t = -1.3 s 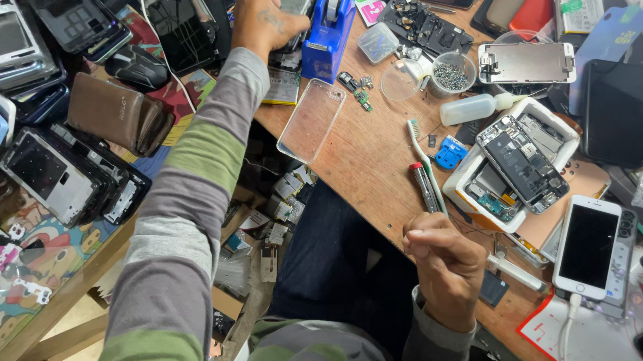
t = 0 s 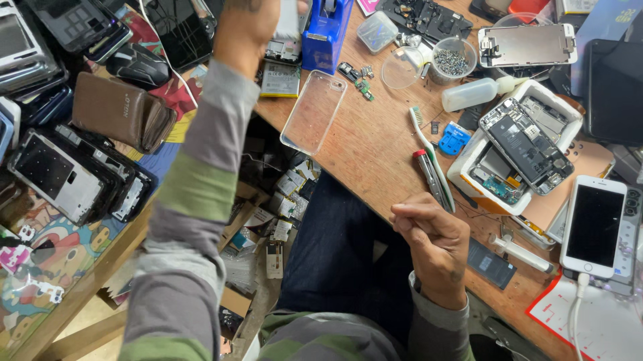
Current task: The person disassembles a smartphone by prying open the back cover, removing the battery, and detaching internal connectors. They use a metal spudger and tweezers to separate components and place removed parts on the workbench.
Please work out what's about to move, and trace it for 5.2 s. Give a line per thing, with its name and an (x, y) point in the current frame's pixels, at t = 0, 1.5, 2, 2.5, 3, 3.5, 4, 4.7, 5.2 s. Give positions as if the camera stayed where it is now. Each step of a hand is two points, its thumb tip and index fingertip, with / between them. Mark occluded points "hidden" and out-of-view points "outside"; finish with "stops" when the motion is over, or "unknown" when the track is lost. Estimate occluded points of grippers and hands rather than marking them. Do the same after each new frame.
black and silver phone frame: (285, 20) (357, 154) (348, 150) (349, 163) (347, 179) (358, 172) stops
metal tweezers: (435, 180) (425, 185) (431, 185) (443, 195) (488, 214) (466, 221) (454, 235) (452, 245) (428, 230)
green and white toothbrush: (431, 156) (431, 156) (431, 156) (425, 159) (416, 161) stops
left hand: outside (355, 151)/(360, 146) (356, 155)/(350, 140) (350, 167)/(345, 154) (341, 192)/(342, 188) (350, 190)/(351, 191) (381, 248)/(379, 237) (334, 247)/(316, 249) (395, 210)/(389, 169)
right hand: (402, 221)/(396, 209) (431, 207)/(435, 197) (434, 201)/(449, 206) (453, 202)/(461, 201) (472, 201)/(484, 203) (467, 214)/(474, 209) (477, 230)/(470, 221) (443, 235)/(458, 236) (425, 222)/(424, 207)

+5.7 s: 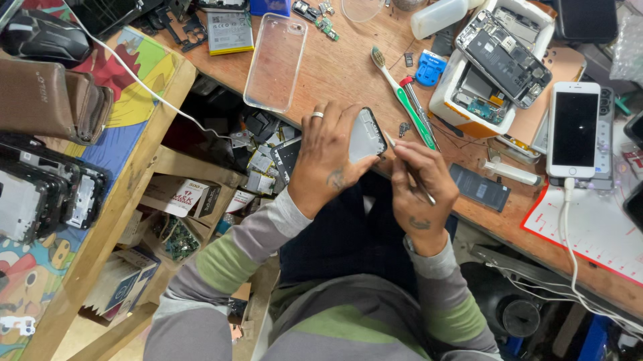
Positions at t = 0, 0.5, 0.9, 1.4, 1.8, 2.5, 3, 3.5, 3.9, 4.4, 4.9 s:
metal tweezers: (410, 168) (399, 168) (396, 166) (384, 151) (393, 167) (399, 153) (409, 139) (424, 150) (428, 162) (407, 165) (421, 153)
left hand: (376, 162)/(361, 105) (372, 159)/(359, 108) (372, 160)/(360, 107) (370, 158)/(360, 109) (371, 160)/(360, 107) (371, 161)/(360, 109) (370, 167)/(367, 115) (377, 177)/(381, 113) (379, 170)/(380, 112) (383, 171)/(380, 113) (384, 172)/(378, 114)
right hand: (396, 158)/(399, 148) (386, 154)/(390, 149) (386, 153)/(388, 148) (376, 142)/(377, 130) (383, 153)/(385, 146) (387, 140)/(391, 132) (395, 134)/(394, 126) (411, 145)/(412, 136) (415, 149)/(415, 144) (399, 151)/(400, 145) (406, 145)/(408, 138)

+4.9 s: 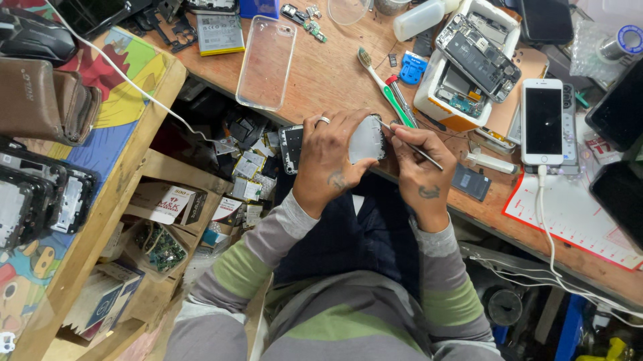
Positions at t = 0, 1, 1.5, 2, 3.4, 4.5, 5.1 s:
metal tweezers: (411, 144) (403, 158) (399, 156) (404, 152) (400, 158) (413, 136) (411, 145)
right hand: (396, 137)/(397, 131) (389, 142)/(394, 143) (390, 142)/(393, 142) (389, 142)/(392, 142) (388, 144)/(391, 145) (400, 128)/(401, 125) (398, 142)/(400, 137)

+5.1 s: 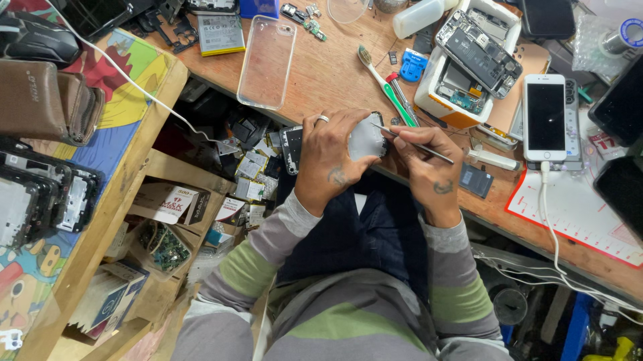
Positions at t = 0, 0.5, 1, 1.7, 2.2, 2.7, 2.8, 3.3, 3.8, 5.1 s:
metal tweezers: (413, 143) (403, 153) (411, 137) (410, 143) (413, 134) (419, 137) (424, 138) (416, 151) (410, 149) (404, 156)
left hand: (379, 161)/(369, 112) (379, 161)/(368, 111) (378, 161)/(369, 113) (380, 161)/(369, 111) (380, 161)/(369, 113) (382, 159)/(370, 107) (386, 154)/(371, 107) (381, 121)/(379, 109) (374, 112)/(380, 103) (366, 77)/(350, 76)
right hand: (400, 140)/(402, 135) (391, 141)/(395, 141) (396, 130)/(399, 129) (397, 133)/(400, 134) (398, 126)/(401, 123) (406, 130)/(410, 127) (410, 130)/(415, 127) (403, 139)/(408, 139) (399, 139)/(404, 139) (392, 141)/(397, 140)

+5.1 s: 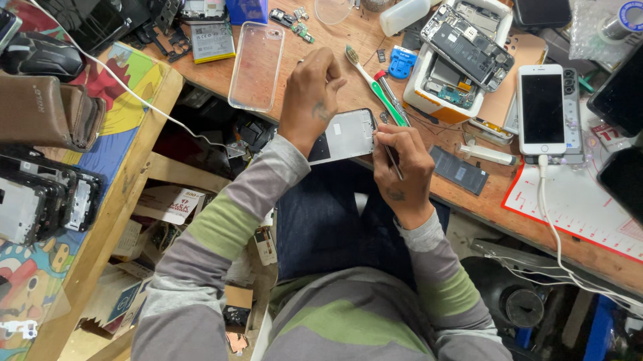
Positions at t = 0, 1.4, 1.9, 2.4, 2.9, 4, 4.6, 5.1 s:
black and silver phone frame: (325, 138) (329, 123) (328, 115) (345, 109) (351, 105) stops
metal tweezers: (389, 152) (409, 144) (424, 141) (404, 150) (395, 157) (363, 173) (354, 169) (363, 174)
left hand: (349, 76)/(333, 76) (279, 130)/(281, 107) (276, 118)/(277, 95) (320, 67)/(321, 59) (322, 106)/(319, 75) (347, 162)/(325, 91) (341, 161)/(327, 96) (347, 162)/(329, 103)
right hand: (376, 137)/(380, 136) (395, 139)/(403, 132) (414, 136)/(412, 127) (392, 148)/(392, 135) (382, 154)/(382, 142) (350, 160)/(349, 154) (344, 157)/(343, 150) (352, 159)/(349, 151)

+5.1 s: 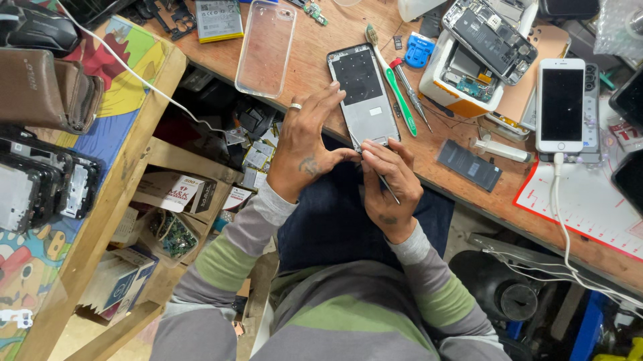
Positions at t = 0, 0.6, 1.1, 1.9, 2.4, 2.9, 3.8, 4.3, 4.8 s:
metal tweezers: (376, 170) (371, 168) (366, 161) (363, 161) (361, 166) (365, 166) (395, 145) stops
left hand: (357, 156)/(341, 93) (350, 155)/(341, 97) (352, 155)/(341, 97) (356, 152)/(340, 96) (349, 147)/(342, 95) (354, 150)/(340, 96) (351, 105)/(345, 101) (352, 119)/(348, 111) (343, 93)/(326, 99)
right hand: (364, 155)/(361, 146) (357, 152)/(356, 145) (352, 145)/(350, 137) (352, 144)/(350, 137) (348, 143)/(345, 136) (350, 143)/(347, 134) (383, 137)/(387, 127) stops

